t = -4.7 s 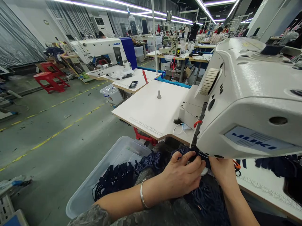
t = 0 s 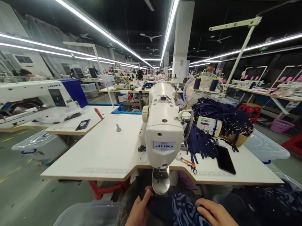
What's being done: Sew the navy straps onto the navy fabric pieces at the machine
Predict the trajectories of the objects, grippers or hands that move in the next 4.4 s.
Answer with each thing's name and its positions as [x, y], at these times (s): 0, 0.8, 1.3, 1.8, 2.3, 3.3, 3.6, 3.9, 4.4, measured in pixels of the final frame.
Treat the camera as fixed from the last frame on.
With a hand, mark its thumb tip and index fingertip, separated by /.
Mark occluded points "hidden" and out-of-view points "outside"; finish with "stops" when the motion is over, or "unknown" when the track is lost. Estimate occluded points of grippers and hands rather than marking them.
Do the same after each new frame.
navy patterned fabric piece: [178, 209] [169, 211] [170, 208] [173, 214] [172, 211] [171, 200] [179, 202] [180, 210] [170, 218]
left hand: [152, 189]/[155, 190] [169, 201]/[165, 196] [160, 200]/[165, 187] [161, 200]/[165, 183] [161, 198]/[164, 181] [162, 192]/[162, 179] [163, 191]/[163, 178] [155, 193]/[157, 189] [152, 200]/[161, 188]

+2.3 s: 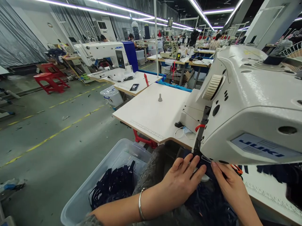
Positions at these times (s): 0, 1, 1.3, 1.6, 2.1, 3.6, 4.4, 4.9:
navy patterned fabric piece: [205, 198] [205, 187] [213, 194] [220, 207] [206, 205] [206, 192] [213, 192] [213, 194]
left hand: [196, 180]/[204, 167] [200, 176]/[202, 165] [200, 176]/[204, 165] [194, 174]/[195, 170] [188, 177]/[200, 173] [190, 171]/[200, 165] [195, 175]/[203, 173] [194, 187]/[198, 177]
right hand: [212, 166]/[207, 163] [212, 172]/[210, 168] [227, 186]/[225, 186] [256, 206]/[247, 207] [207, 166]/[209, 172] [211, 156]/[211, 161] [219, 167]/[215, 165] [253, 147]/[252, 148]

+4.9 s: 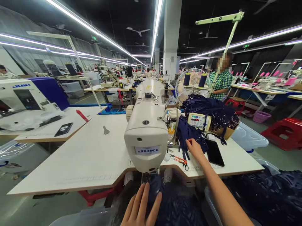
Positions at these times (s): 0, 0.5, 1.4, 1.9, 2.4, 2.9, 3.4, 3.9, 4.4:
navy patterned fabric piece: [168, 206] [165, 211] [160, 222] [162, 220] [165, 215] [167, 215] [170, 211] stops
navy strap: [186, 147] [187, 155] [165, 174] [162, 174] [162, 174] [159, 177] stops
right hand: [184, 142]/[185, 142] [187, 149]/[189, 154] [159, 174]/[166, 178] [159, 173]/[166, 179] [159, 173]/[162, 171] [159, 173]/[161, 172] [157, 169]/[156, 163] [157, 166]/[157, 159] [157, 167]/[156, 158]

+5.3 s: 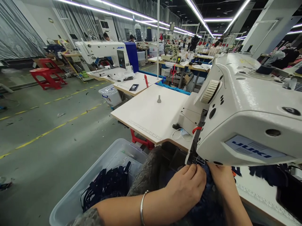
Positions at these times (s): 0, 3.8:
navy patterned fabric piece: [209, 202] [189, 197]
left hand: [201, 184]/[204, 171] [182, 188]/[184, 193]

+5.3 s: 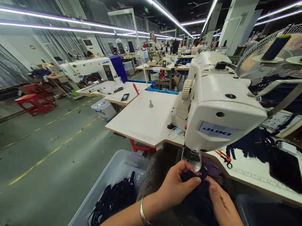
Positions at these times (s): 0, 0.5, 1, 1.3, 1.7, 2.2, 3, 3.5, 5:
navy patterned fabric piece: [198, 201] [199, 184] [197, 190] [203, 207] [199, 205] [199, 203] [196, 195] [200, 191] [203, 193]
navy strap: [203, 178] [219, 181] [211, 171] [213, 173] [221, 189] [222, 190] [210, 167] [204, 158] [198, 155]
right hand: [207, 184]/[199, 178] [207, 180]/[202, 177] [207, 178]/[202, 174] [205, 182]/[204, 176] [204, 186]/[208, 188] [205, 187]/[207, 189] [200, 170]/[201, 169] [199, 161]/[201, 157] [199, 146]/[197, 144]

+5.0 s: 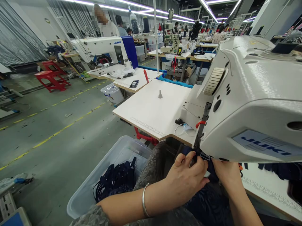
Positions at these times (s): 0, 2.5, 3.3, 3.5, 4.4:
navy patterned fabric piece: [208, 200] [206, 183] [196, 182] [192, 193] [208, 195]
left hand: [207, 179]/[206, 163] [198, 196]/[187, 185] [196, 203]/[190, 192] [204, 208]/[201, 189] [195, 173]/[207, 170]

